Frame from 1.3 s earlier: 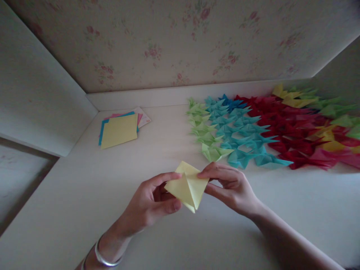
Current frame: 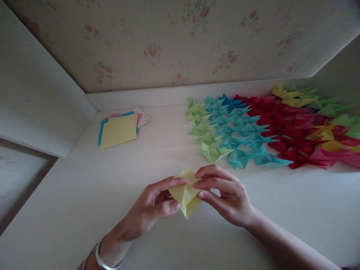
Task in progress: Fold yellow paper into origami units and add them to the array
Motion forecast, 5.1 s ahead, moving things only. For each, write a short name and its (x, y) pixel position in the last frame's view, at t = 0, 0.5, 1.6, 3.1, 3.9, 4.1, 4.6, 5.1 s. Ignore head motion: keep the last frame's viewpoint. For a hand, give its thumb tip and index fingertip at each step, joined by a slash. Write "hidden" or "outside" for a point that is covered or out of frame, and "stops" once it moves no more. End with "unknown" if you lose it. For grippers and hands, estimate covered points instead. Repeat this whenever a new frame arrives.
folded yellow origami paper: (186, 193) (182, 194) (186, 185) (192, 186) (181, 200) (178, 194) (181, 200) (186, 201)
left hand: (182, 204)/(189, 184) (183, 201)/(190, 189) (181, 188)/(185, 197) (181, 184)/(186, 173) (179, 180)/(179, 190) (174, 176)/(174, 184) (177, 179)/(178, 188) (183, 183)/(183, 189)
right hand: (199, 193)/(193, 188) (196, 209)/(191, 191) (197, 177)/(196, 180) (196, 171)/(197, 174) (188, 184)/(187, 183) (190, 180)/(186, 184) (184, 190)/(182, 183) (182, 194)/(180, 181)

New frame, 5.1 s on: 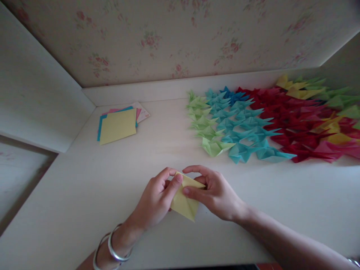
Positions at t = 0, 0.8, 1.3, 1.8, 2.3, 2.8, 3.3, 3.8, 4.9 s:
folded yellow origami paper: (186, 196) (185, 181) (185, 188) (188, 196) (188, 187) (188, 191) (189, 181) (191, 181) (192, 186)
left hand: (182, 177)/(183, 183) (174, 180)/(187, 170) (182, 188)/(191, 194) (177, 200)/(182, 194) (183, 186)/(187, 174) (187, 186)/(191, 181) (187, 186)/(186, 173) (183, 183)/(185, 172) (178, 180)/(182, 179)
right hand: (182, 189)/(180, 176) (195, 182)/(189, 180) (197, 182)/(185, 179) (205, 183)/(201, 186) (194, 177)/(189, 172) (187, 185)/(184, 186) (190, 173)/(185, 177) (188, 176)/(189, 183) (190, 182)/(190, 186)

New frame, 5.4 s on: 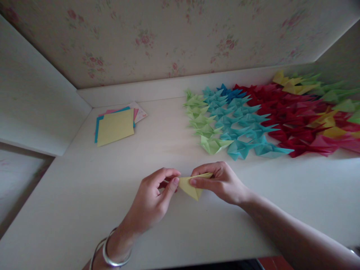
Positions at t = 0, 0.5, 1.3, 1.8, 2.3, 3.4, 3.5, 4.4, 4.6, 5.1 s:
folded yellow origami paper: (192, 185) (192, 193) (189, 190) (180, 177) (189, 175) (191, 184) (192, 185) (188, 185) (187, 183) (177, 185)
left hand: (179, 180)/(181, 176) (185, 187)/(188, 197) (186, 187)/(187, 198) (180, 179)/(183, 182) (184, 180)/(193, 171) (191, 187)/(198, 171) (190, 186)/(194, 169) (192, 185)/(200, 176) (190, 188)/(197, 177) (185, 184)/(183, 177)
right hand: (190, 181)/(192, 187) (188, 188)/(193, 197) (191, 176)/(191, 188) (193, 173)/(193, 170) (187, 180)/(191, 181) (192, 180)/(197, 187) (194, 182)/(198, 188) (195, 191)/(197, 192) (190, 198)/(192, 203) (189, 179)/(190, 177)

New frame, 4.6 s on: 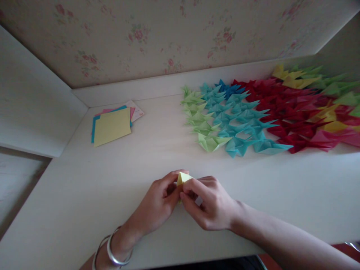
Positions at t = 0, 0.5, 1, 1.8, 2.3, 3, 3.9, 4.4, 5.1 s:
folded yellow origami paper: (183, 182) (172, 185) (174, 184) (172, 181) (170, 183) (186, 186) (181, 188) (184, 189) (185, 180)
left hand: (186, 187)/(193, 176) (180, 183)/(179, 176) (173, 181)/(182, 173) (176, 175)/(177, 165) (173, 184)/(181, 171) (179, 178)/(184, 172) (175, 191)/(182, 183) (182, 202)/(191, 182) (177, 185)/(184, 173)
right hand: (186, 197)/(188, 202) (185, 178)/(185, 176) (180, 190)/(179, 171) (187, 175)/(189, 162) (180, 196)/(175, 179) (197, 180)/(180, 178) (192, 187)/(186, 186) (192, 190)/(185, 186) (191, 179)/(187, 174)

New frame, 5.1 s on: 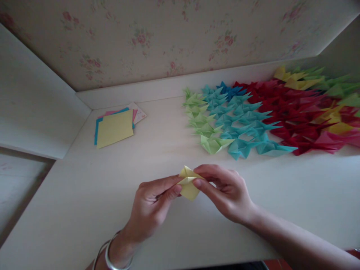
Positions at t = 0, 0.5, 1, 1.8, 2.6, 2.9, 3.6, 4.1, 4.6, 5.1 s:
folded yellow origami paper: (189, 183) (190, 185) (189, 186) (187, 185) (185, 187) (188, 187) (187, 183) (183, 178) (181, 180) (182, 186)
left hand: (181, 188)/(187, 175) (181, 186)/(184, 173) (178, 190)/(191, 184) (180, 184)/(188, 186) (174, 188)/(187, 187) (180, 188)/(185, 186) (186, 191)/(193, 177) (183, 180)/(188, 188) (182, 183)/(187, 176) (180, 182)/(185, 186)
right hand: (195, 182)/(191, 176) (195, 175)/(192, 176) (193, 173)/(189, 192) (191, 191)/(190, 195) (195, 186)/(192, 186) (199, 184)/(194, 187) (193, 179)/(185, 181) (193, 179)/(184, 182) (189, 188)/(179, 180) (187, 187)/(177, 181)

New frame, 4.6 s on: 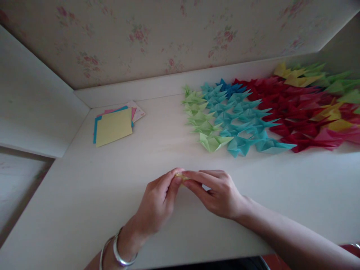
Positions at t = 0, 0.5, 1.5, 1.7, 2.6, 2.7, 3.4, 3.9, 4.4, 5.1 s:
left hand: (181, 180)/(186, 173) (179, 179)/(184, 183) (178, 178)/(186, 180) (178, 176)/(182, 181) (177, 176)/(182, 178) (176, 176)/(182, 176) (174, 174)/(175, 172) (180, 182)/(183, 178) (177, 175)/(181, 176) (174, 171)/(176, 172)
right hand: (188, 185)/(178, 178) (186, 184)/(176, 178) (187, 179)/(185, 175) (189, 172)/(188, 167) (188, 176)/(181, 170) (189, 175)/(181, 170) (193, 177)/(186, 171) (192, 175)/(185, 172) (190, 175)/(184, 170) (195, 166)/(189, 167)

